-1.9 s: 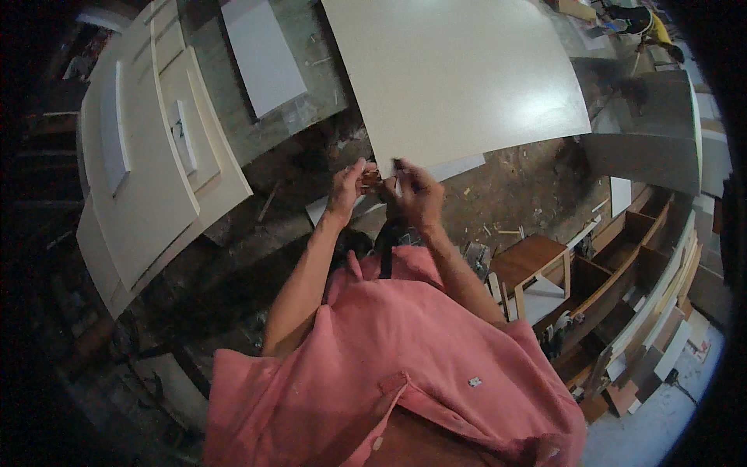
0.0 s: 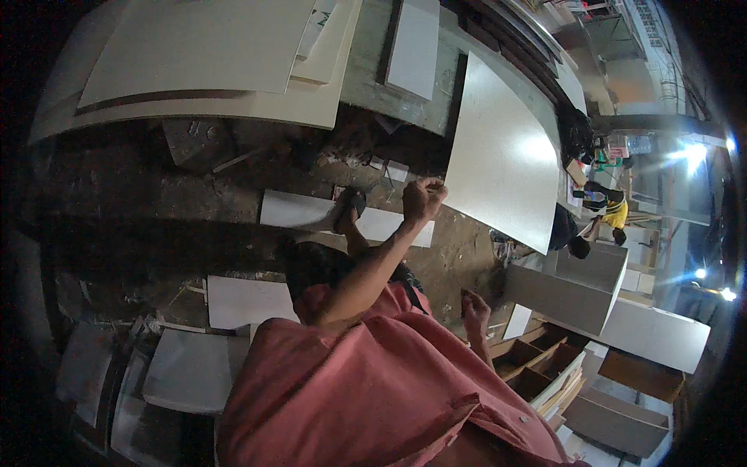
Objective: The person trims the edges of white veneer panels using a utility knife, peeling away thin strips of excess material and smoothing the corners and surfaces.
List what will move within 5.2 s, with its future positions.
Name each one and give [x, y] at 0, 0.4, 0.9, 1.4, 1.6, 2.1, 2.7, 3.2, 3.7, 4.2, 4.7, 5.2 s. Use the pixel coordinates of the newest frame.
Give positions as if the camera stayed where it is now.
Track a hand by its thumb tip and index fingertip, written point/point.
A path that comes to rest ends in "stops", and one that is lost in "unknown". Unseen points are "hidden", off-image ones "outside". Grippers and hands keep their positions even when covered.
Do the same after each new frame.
small dark utility knife blade: [465, 297] [462, 302] [462, 303] [460, 291] [476, 257] [444, 178] [448, 187] [452, 176] [445, 182] [446, 188] [498, 242] [453, 337]
left hand: [445, 187]/[440, 182] [432, 179]/[430, 179] [433, 182]/[430, 186] [429, 181]/[417, 186] [417, 175]/[412, 186] [437, 211]/[440, 207] [445, 215]/[447, 210] [446, 199]/[443, 192] [455, 223]/[457, 218] [448, 229]/[454, 216] [448, 202]/[449, 174] [453, 121]/[447, 93]
right hand: [467, 296]/[465, 291] [464, 300]/[462, 296] [463, 302]/[460, 299] [463, 290]/[460, 286] [478, 261]/[473, 255] [445, 174]/[447, 177] [446, 186]/[452, 188] [457, 173]/[458, 171] [448, 182]/[449, 180] [451, 185]/[450, 189] [502, 247]/[498, 248] [453, 338]/[454, 333]

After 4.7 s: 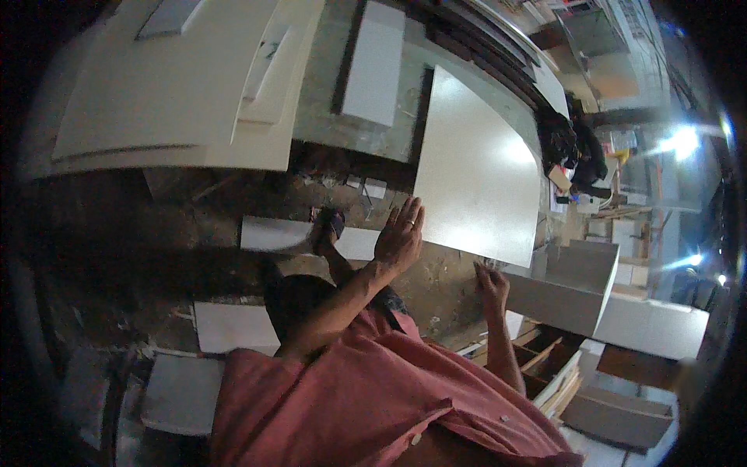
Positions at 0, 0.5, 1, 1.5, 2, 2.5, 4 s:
large cream veneer panel: [479, 169] [479, 169] [479, 169] [479, 169] [480, 185] [478, 188] [491, 172]
small dark utility knife blade: [479, 267] [440, 356] [483, 343] [540, 243] [531, 162] [529, 203] [547, 171]
left hand: [423, 231]/[424, 203] [429, 144]/[423, 114] [494, 171]/[495, 152] [521, 196]/[526, 181] [521, 151]/[518, 149] [521, 149]/[517, 146] [546, 275]/[542, 259]
right hand: [483, 272]/[479, 273] [440, 358]/[441, 353] [484, 348]/[484, 344] [543, 247]/[541, 242] [535, 167]/[533, 162] [533, 214]/[531, 203] [549, 176]/[544, 168]

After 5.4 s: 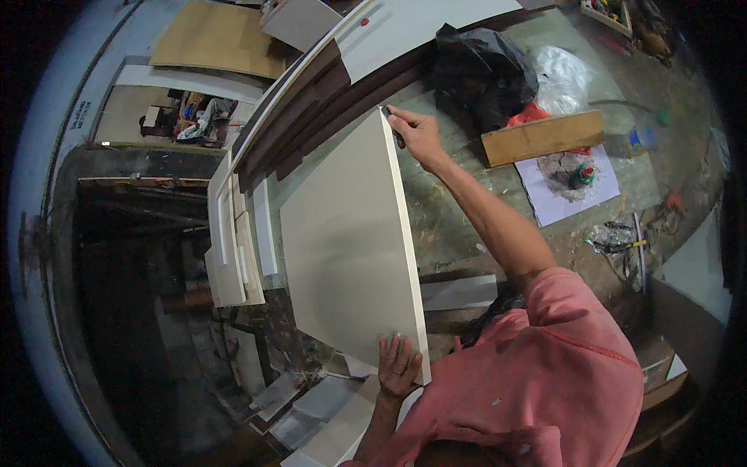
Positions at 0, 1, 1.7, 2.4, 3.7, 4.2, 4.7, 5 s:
small dark utility knife blade: [389, 116] [383, 126] [381, 144] [397, 239] [446, 352] [459, 317] [437, 335] [433, 340]
left hand: [428, 366]/[420, 351] [430, 361]/[423, 347] [427, 359]/[421, 346] [439, 367]/[405, 325] [419, 342]/[403, 320] [421, 330]/[420, 316] stops
right hand: [390, 118]/[386, 110] [394, 133]/[390, 122] [392, 152]/[387, 140] [413, 247]/[403, 232] [457, 348]/[444, 336] [467, 322]/[462, 298] [445, 344]/[441, 328] [441, 350]/[437, 336]

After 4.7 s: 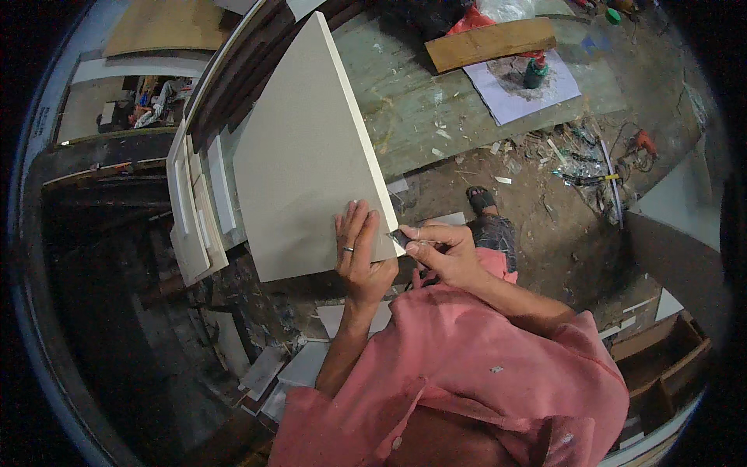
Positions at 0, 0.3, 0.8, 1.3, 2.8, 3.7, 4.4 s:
large cream veneer panel: [306, 161] [306, 160] [308, 157] [301, 151] [205, 119] [197, 93] [215, 56]
small dark utility knife blade: [399, 238] [395, 245] [426, 211] [420, 200] outside [174, 52] outside
left hand: [383, 236]/[375, 213] [387, 237]/[374, 213] [381, 228]/[370, 201] [375, 208]/[366, 175] [165, 130]/[155, 131] [143, 113]/[143, 112] [151, 92]/[145, 90]
right hand: [410, 248]/[402, 229] [406, 256]/[399, 238] [439, 218]/[433, 199] [423, 217]/[421, 191] outside [175, 37]/[170, 47] outside

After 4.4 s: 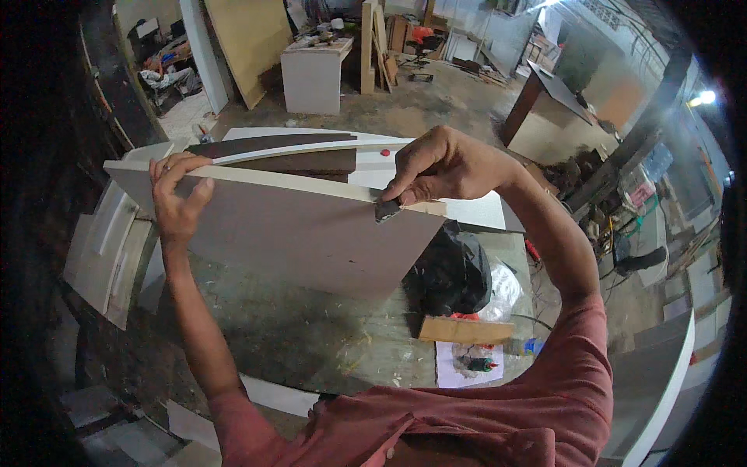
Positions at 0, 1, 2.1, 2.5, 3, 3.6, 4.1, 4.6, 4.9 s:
large cream veneer panel: [298, 233] [273, 232] [296, 222] [298, 221] [286, 219] [273, 217] [273, 218] [320, 233] [311, 231]
small dark utility knife blade: [386, 209] [424, 197] [399, 181] [403, 182] [404, 181] [407, 169] [410, 177] [396, 193] [378, 202]
left hand: [210, 183]/[204, 164] [221, 175]/[221, 156] [214, 163]/[218, 145] [215, 165]/[218, 144] [365, 264]/[347, 253] [363, 257]/[358, 254] [364, 258]/[355, 252] [303, 164]/[302, 154] [308, 166]/[308, 175]
right hand: [404, 203]/[386, 197] [437, 195]/[425, 188] [418, 177]/[402, 172] [418, 176]/[401, 172] [417, 176]/[400, 169] [419, 165]/[406, 161] [421, 174]/[405, 169] [411, 186]/[394, 182] [400, 194]/[380, 191]

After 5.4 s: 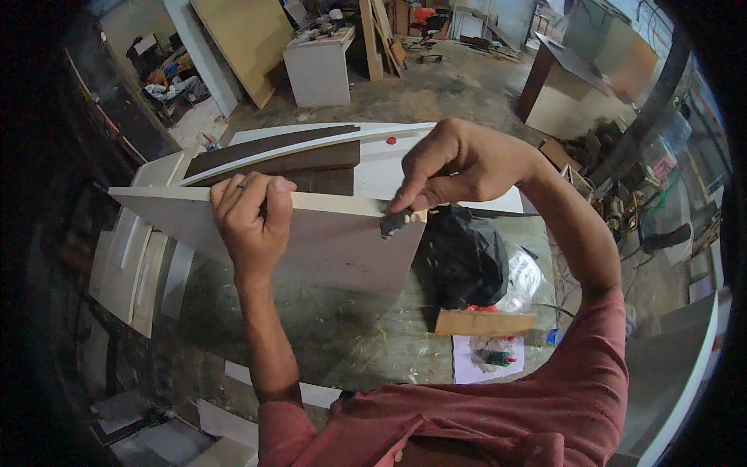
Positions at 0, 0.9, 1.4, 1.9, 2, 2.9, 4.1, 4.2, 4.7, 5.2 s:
large cream veneer panel: [298, 239] [296, 242] [291, 242] [305, 251] [316, 243] [314, 275] [279, 217] [288, 215] [297, 204] [300, 210]
small dark utility knife blade: [394, 223] [396, 229] [391, 213] [369, 203] [394, 196] [412, 339] [400, 257] [398, 258] [355, 241] [409, 247]
left hand: [280, 178]/[283, 190] [279, 184]/[283, 197] [276, 179]/[280, 192] [262, 176]/[262, 182] [276, 167]/[275, 175] [375, 210]/[387, 189] [186, 164]/[192, 148] [192, 160]/[199, 145] [195, 149]/[199, 134] [187, 156]/[193, 138]
right hand: [419, 213]/[397, 210] [417, 215]/[395, 210] [425, 205]/[404, 203] [402, 214]/[386, 202] [425, 211]/[403, 193] [415, 348]/[415, 339] [392, 261]/[400, 260] [391, 263]/[399, 263] [354, 250]/[363, 249] [399, 251]/[413, 253]

